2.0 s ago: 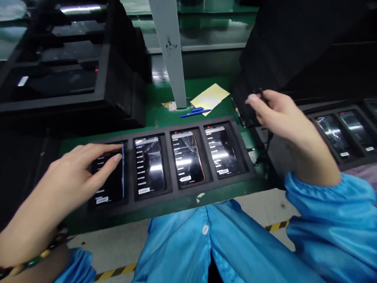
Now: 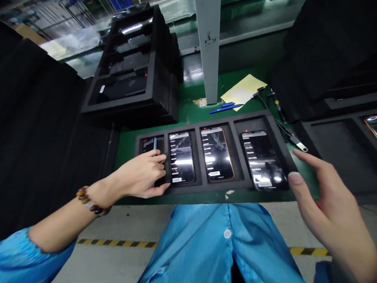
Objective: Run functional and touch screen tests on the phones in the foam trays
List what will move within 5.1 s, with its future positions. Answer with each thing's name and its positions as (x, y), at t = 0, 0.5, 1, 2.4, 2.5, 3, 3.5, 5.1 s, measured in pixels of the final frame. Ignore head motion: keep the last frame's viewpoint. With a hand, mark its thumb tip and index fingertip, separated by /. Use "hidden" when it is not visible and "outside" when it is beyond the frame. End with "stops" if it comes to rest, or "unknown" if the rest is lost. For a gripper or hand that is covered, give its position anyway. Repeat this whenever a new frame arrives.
blue-edged smartphone: (150, 160) (150, 162) (148, 164) (153, 175) stops
dark smartphone: (181, 158) (181, 158) (181, 158) (181, 155) (180, 155) (181, 162) (184, 167) (184, 174)
orange-edged smartphone: (217, 154) (215, 153) (216, 155) (222, 167) stops
left hand: (168, 184)/(155, 183) (166, 193)/(153, 189) (167, 197)/(154, 193) (202, 200)/(188, 177) (204, 200)/(186, 177) (208, 212)/(186, 186) (212, 201)/(210, 190) (200, 156)/(204, 153)
right hand: (290, 177)/(290, 152) (210, 167)/(217, 144) (230, 155)/(222, 141) (308, 165)/(300, 151) (308, 163)/(301, 150) (318, 165)/(307, 154) (298, 173)/(297, 154) (252, 104)/(266, 91)

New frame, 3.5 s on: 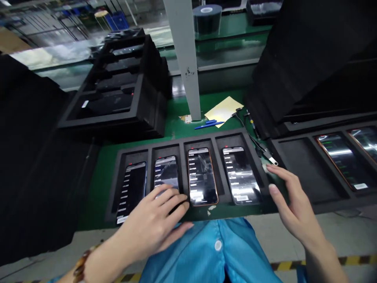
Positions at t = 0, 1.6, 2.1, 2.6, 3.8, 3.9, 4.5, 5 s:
silver-edged smartphone: (241, 175) (241, 175) (241, 175) (241, 174) (243, 174) (243, 174) (245, 173) (248, 173)
short black adapter cable: (239, 118) (243, 115) (278, 108) hidden (249, 212) (249, 213) (258, 208) (268, 208)
left hand: (192, 220)/(191, 208) (181, 173)/(186, 170) (184, 164)/(186, 161) (235, 159)/(230, 147) (244, 156)/(232, 149) (244, 156)/(232, 149) (241, 155)/(231, 148) (240, 153)/(231, 148)
right hand: (270, 187)/(268, 169) (233, 122)/(244, 111) (281, 106)/(273, 105) unknown

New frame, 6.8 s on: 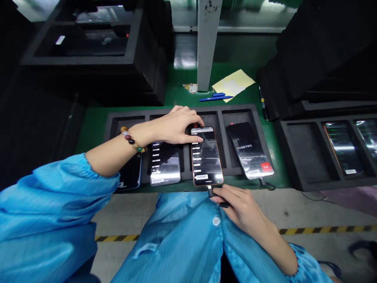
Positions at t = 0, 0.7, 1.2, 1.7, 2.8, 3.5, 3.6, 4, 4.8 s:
short black adapter cable: (224, 204) (225, 205) (222, 205) (222, 205) (221, 197) (191, 216) (186, 206) (179, 197) (179, 187)
left hand: (203, 140)/(202, 128) (207, 136)/(205, 127) (217, 147)/(216, 122) (202, 137)/(200, 129) (208, 138)/(202, 130) (158, 130)/(162, 128) (157, 132)/(161, 130) (158, 135)/(161, 129) (161, 145)/(160, 129)
right hand: (216, 198)/(211, 195) (216, 198)/(211, 194) (215, 199)/(211, 195) (215, 198)/(209, 194) (213, 194)/(208, 190) (181, 230)/(181, 224) (174, 225)/(176, 218) (165, 212)/(175, 211) (164, 199)/(178, 200)

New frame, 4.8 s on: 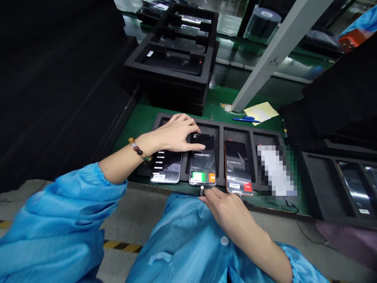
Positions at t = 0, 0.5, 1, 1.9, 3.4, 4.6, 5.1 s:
dark smartphone: (203, 159) (204, 160) (206, 148) stops
short black adapter cable: (203, 192) (206, 190) (217, 180) stops
left hand: (204, 148)/(199, 134) (205, 147)/(200, 136) (150, 135)/(153, 117) (146, 132)/(140, 121) (202, 168)/(208, 155) (228, 194)/(237, 191) unknown
right hand: (201, 197)/(208, 202) (203, 195)/(208, 200) (323, 185)/(310, 176) (278, 194)/(272, 175) (257, 171)/(250, 156) (295, 174)/(290, 159) (298, 187)/(296, 172)

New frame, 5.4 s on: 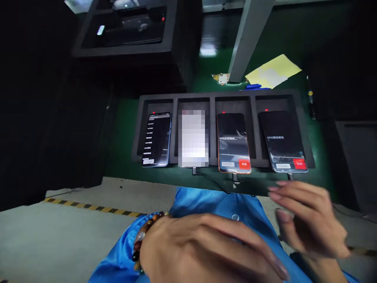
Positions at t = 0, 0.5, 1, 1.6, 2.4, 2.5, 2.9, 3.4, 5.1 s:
short black adapter cable: (292, 178) (292, 178) (292, 178) (292, 178) (292, 182) (293, 182) (293, 188) (294, 237) hidden
short black adapter cable: (239, 184) (239, 184) (239, 184) (239, 184) (240, 182) (240, 182) (239, 181) (244, 226) hidden
right hand: (270, 204)/(266, 197) (263, 197)/(260, 189) (307, 185)/(312, 173) (322, 134)/(318, 126) (283, 177)/(285, 179) (282, 176)/(285, 180) (282, 176)/(283, 181) (278, 233)/(268, 225) unknown

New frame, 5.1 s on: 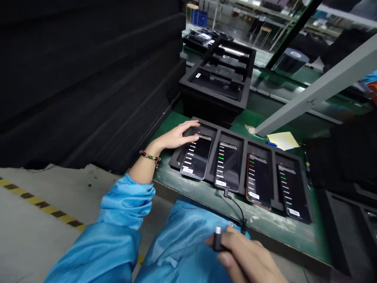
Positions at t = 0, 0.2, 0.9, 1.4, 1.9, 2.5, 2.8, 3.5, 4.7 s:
short black adapter cable: hidden (169, 262) (192, 184) (194, 183) (198, 186) stops
short black adapter cable: hidden hidden hidden hidden (313, 149) (317, 174) (317, 174) (317, 174) hidden
blue pen: (270, 144) (270, 144) (270, 144) (270, 144) (270, 144) (270, 144) (270, 144) (267, 144) (357, 233)
left hand: (199, 140)/(202, 127) (198, 142)/(201, 128) (199, 139)/(200, 135) (197, 137)/(200, 134) (196, 133)/(198, 131) (195, 134)/(199, 133) (196, 134)/(199, 132) (197, 134)/(199, 133) (190, 149)/(191, 139)

